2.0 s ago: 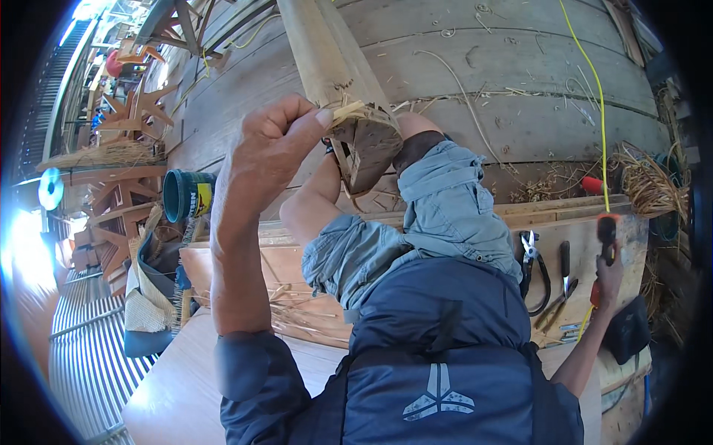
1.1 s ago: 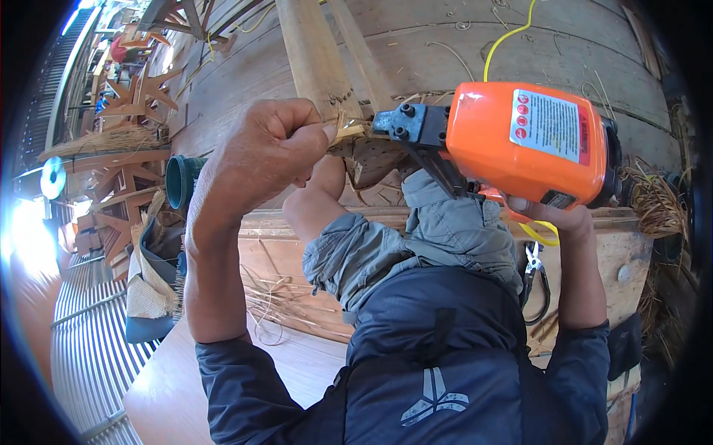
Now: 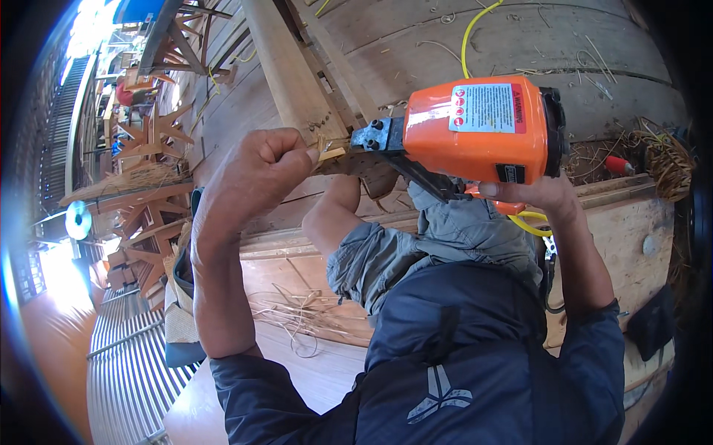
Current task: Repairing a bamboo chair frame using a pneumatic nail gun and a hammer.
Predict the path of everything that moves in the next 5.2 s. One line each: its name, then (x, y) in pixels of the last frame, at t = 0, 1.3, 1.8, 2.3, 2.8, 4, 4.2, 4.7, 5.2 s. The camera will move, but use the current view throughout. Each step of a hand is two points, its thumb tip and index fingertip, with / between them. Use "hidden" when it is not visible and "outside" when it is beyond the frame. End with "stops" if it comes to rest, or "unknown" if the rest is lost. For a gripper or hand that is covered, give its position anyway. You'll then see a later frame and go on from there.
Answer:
orange pneumatic nail gun: (468, 139) (473, 133) (498, 144) (478, 146) (452, 145) (452, 152) (462, 152) (473, 148) (485, 147)
wooden chair frame: (306, 89) (312, 101) (296, 98) (304, 92) (299, 94) (282, 102) (284, 105) (265, 114) (267, 115)
thin rattan binding strip: (333, 151) (339, 153) (337, 151) (351, 152) (338, 155) (313, 167) (316, 168) (320, 168) (324, 169)
yellow air hose: (468, 39) (466, 37) (461, 42) (470, 47) (471, 45) (446, 36) (438, 45) (403, 56) (399, 62)
left hand: (312, 154)/(298, 179) (324, 153)/(312, 174) (316, 162)/(309, 180) (322, 154)/(307, 170) (318, 152)/(298, 169) (282, 168)/(280, 193) (285, 175)/(286, 198) (293, 178)/(306, 198) (298, 172)/(307, 196)
right hand: (478, 196)/(470, 143) (480, 192)/(476, 167) (502, 193)/(501, 180) (485, 198)/(481, 169) (465, 201)/(457, 164) (461, 203)/(455, 168) (465, 203)/(465, 181) (478, 202)/(472, 177) (491, 205)/(489, 178)

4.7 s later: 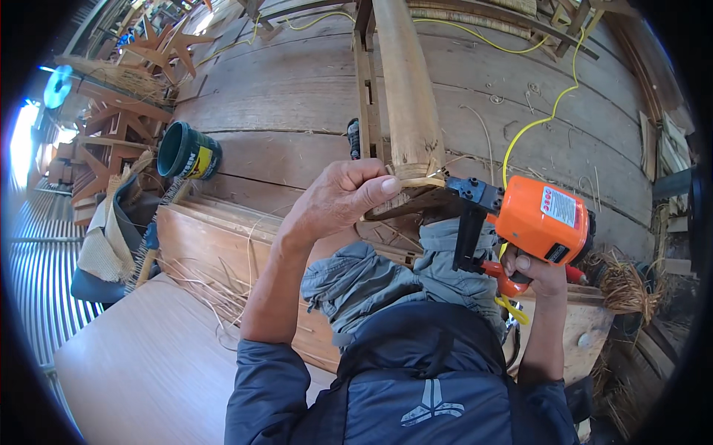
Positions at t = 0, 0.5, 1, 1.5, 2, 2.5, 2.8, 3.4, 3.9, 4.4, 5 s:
orange pneumatic nail gun: (529, 226) (539, 230) (544, 228) (552, 234) (576, 261) (562, 270) (553, 263) (576, 268) (539, 284) (509, 273) (481, 244)
wooden chair frame: (399, 100) (400, 102) (384, 112) (392, 111) (435, 108) (479, 104) (467, 105) (438, 116) (437, 120) (435, 119) (434, 113)
thin rattan binding strip: (421, 181) (428, 185) (422, 183) (444, 180) (515, 169) (529, 151) (527, 152) (524, 171) (526, 174) (529, 177) (537, 178)
yellow air hose: (518, 136) (500, 134) (483, 140) (491, 144) (507, 223) (569, 230) (568, 216) (532, 169) (440, 143) (419, 132) (439, 139)
left hand: (395, 177)/(380, 200) (403, 174)/(385, 199) (396, 172)/(384, 200) (426, 177)/(413, 201) (494, 167)/(489, 180) (507, 155)/(503, 164) (507, 157)/(498, 172) (499, 170)/(489, 185) (500, 178)/(495, 193) (501, 182)/(493, 194) (505, 185)/(502, 195)
right hand: (519, 265)/(515, 245) (527, 270)/(526, 251) (528, 268)/(522, 242) (535, 270)/(530, 237) (560, 285)/(560, 250) (546, 292)/(554, 276) (529, 286)/(539, 276) (544, 302)/(559, 285) (487, 306)/(501, 296) (460, 293)/(470, 279) (439, 265)/(482, 243)

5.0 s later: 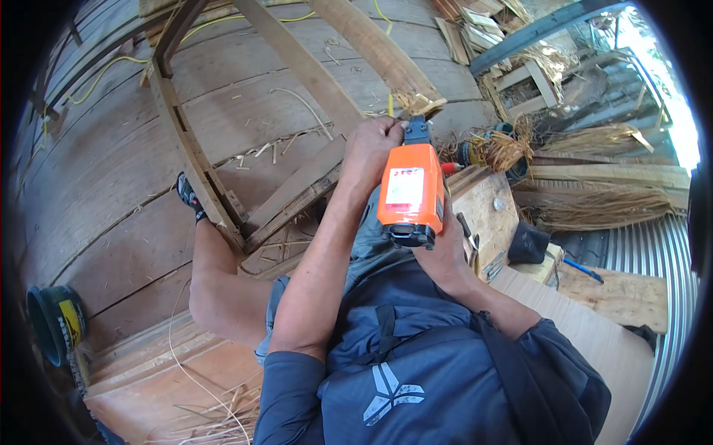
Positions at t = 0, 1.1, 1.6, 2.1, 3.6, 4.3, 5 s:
orange pneumatic nail gun: (411, 186) (477, 214) (471, 206) (475, 212) stops
wooden chair frame: (295, 95) (325, 75) (343, 74) (326, 59) (312, 118) (320, 134) (315, 133)
metal hammer: hidden hidden hidden hidden (441, 156) (421, 157) (421, 179)
thin rattan binding strip: (429, 107) (387, 105) (362, 108) (369, 114) (384, 94) (387, 94) (405, 102)
yellow air hose: (391, 102) (504, 156) (497, 154) (463, 106) stops
left hand: (404, 126)/(399, 136) (376, 124)/(364, 148) (356, 130)/(352, 154) (357, 132)/(352, 151) (382, 131)/(357, 123) (378, 132)/(364, 117) (381, 138)/(372, 125)
right hand: (399, 226)/(425, 182) (467, 223)/(478, 207) (460, 225)/(474, 205) (451, 246)/(452, 232) (454, 181)/(451, 177) (438, 158)/(439, 145) (441, 225)/(441, 203)

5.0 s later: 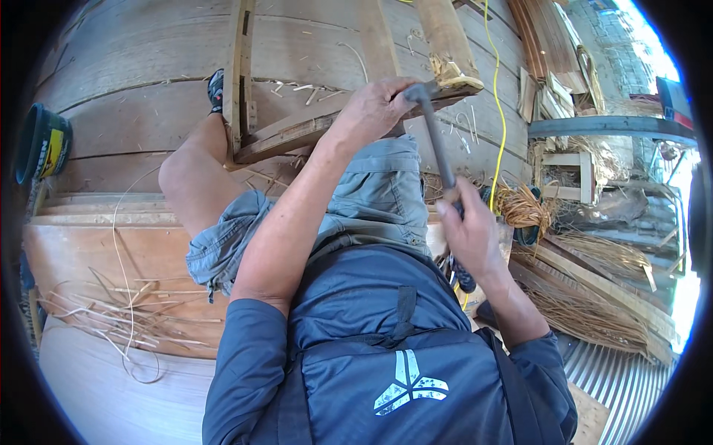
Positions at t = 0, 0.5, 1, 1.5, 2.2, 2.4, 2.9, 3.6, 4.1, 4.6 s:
wooden chair frame: (362, 67) (385, 56) (421, 35) (377, 40) (364, 55) (372, 62) (375, 60) (380, 62) (374, 68) (381, 89)
metal hammer: (440, 156) (460, 195) (436, 267) hidden hidden hidden hidden hidden hidden hidden
black-handled pruning shears: (452, 262) (452, 262) (452, 262) (444, 266) (460, 224) (443, 176) (425, 147) (435, 138) (438, 228) (436, 237)
thin rattan binding strip: (459, 82) (449, 84) (401, 62) (428, 105) (470, 160) (467, 169) (460, 170) (444, 139) (496, 185) (477, 221)
left hand: (421, 99)/(417, 90) (416, 96)/(413, 91) (410, 105)/(397, 85) (402, 126)/(388, 82) (397, 173)/(389, 141) (398, 170)/(391, 141) (395, 156)/(389, 130) (383, 136)/(373, 113) (372, 152)/(365, 118) (378, 161)/(382, 130)
right hand: (436, 214)/(448, 191) (444, 225)/(450, 222) (420, 271)/(429, 268) (430, 277)/(443, 273) (462, 245)/(457, 232) (439, 198)/(439, 198) (418, 183)/(416, 160) (420, 172)/(421, 156) (433, 239)/(440, 228) (501, 267)/(499, 272)

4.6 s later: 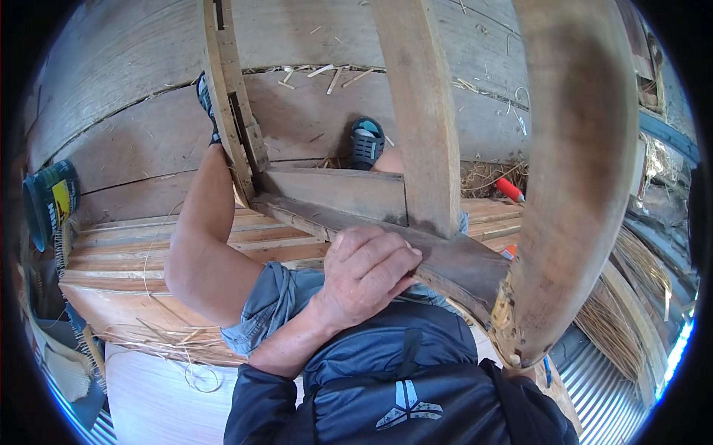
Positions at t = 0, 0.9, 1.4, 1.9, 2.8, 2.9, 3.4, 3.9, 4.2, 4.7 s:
orange pneumatic nail gun: hidden (502, 260) (529, 266) hidden hidden hidden hidden (139, 345) (248, 193) (344, 179)
wooden chair frame: (423, 167) (344, 121) (413, 120) hidden hidden hidden hidden hidden hidden hidden
thin rattan binding strip: (496, 350) (355, 326) (438, 256) hidden hidden hidden (512, 380) stops
yellow air hose: hidden (555, 171) (568, 141) (629, 296) outside outside outside (343, 391) (325, 309) (336, 280)
left hand: (407, 277)/(416, 255) (352, 267)/(334, 232) (391, 251)/(396, 219) unknown
right hand: (528, 301)/(527, 299) (487, 280)/(509, 263) (526, 282)/(531, 273) unknown

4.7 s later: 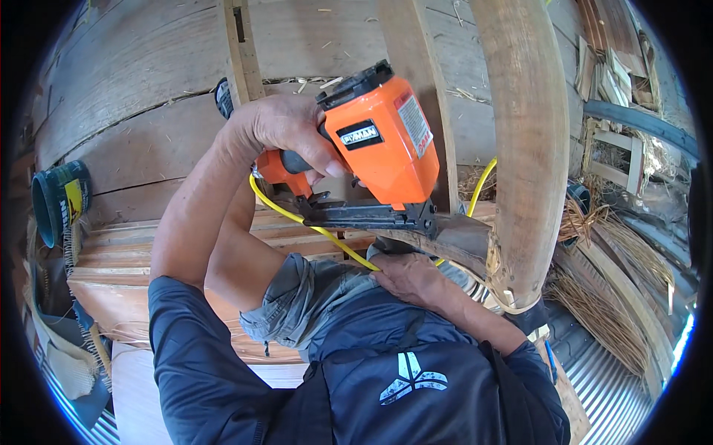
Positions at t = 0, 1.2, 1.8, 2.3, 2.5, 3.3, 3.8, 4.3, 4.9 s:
orange pneumatic nail gun: (362, 156) (372, 139) (386, 147) (384, 156) (321, 153) (256, 333) (230, 193) (286, 147) (302, 154)
yellow air hose: (351, 253) (342, 247) (351, 247) (345, 252) (338, 275) (393, 373) (325, 307) (303, 245) (302, 240)
left hand: (327, 177)/(336, 165) (357, 158)/(381, 148) (368, 163)/(392, 156) (369, 175)/(381, 170) (311, 176)/(330, 150) (271, 351)/(267, 312) (224, 210)/(245, 184) (263, 167)/(284, 152) (280, 171)/(296, 159)
right hand: (374, 279)/(382, 270) (382, 277)/(382, 269) (381, 275)/(379, 266) (379, 275)/(378, 266) (387, 287)/(386, 272) (529, 281)/(530, 266) (374, 315)/(368, 289) (369, 277)/(353, 259) (368, 278)/(356, 257)

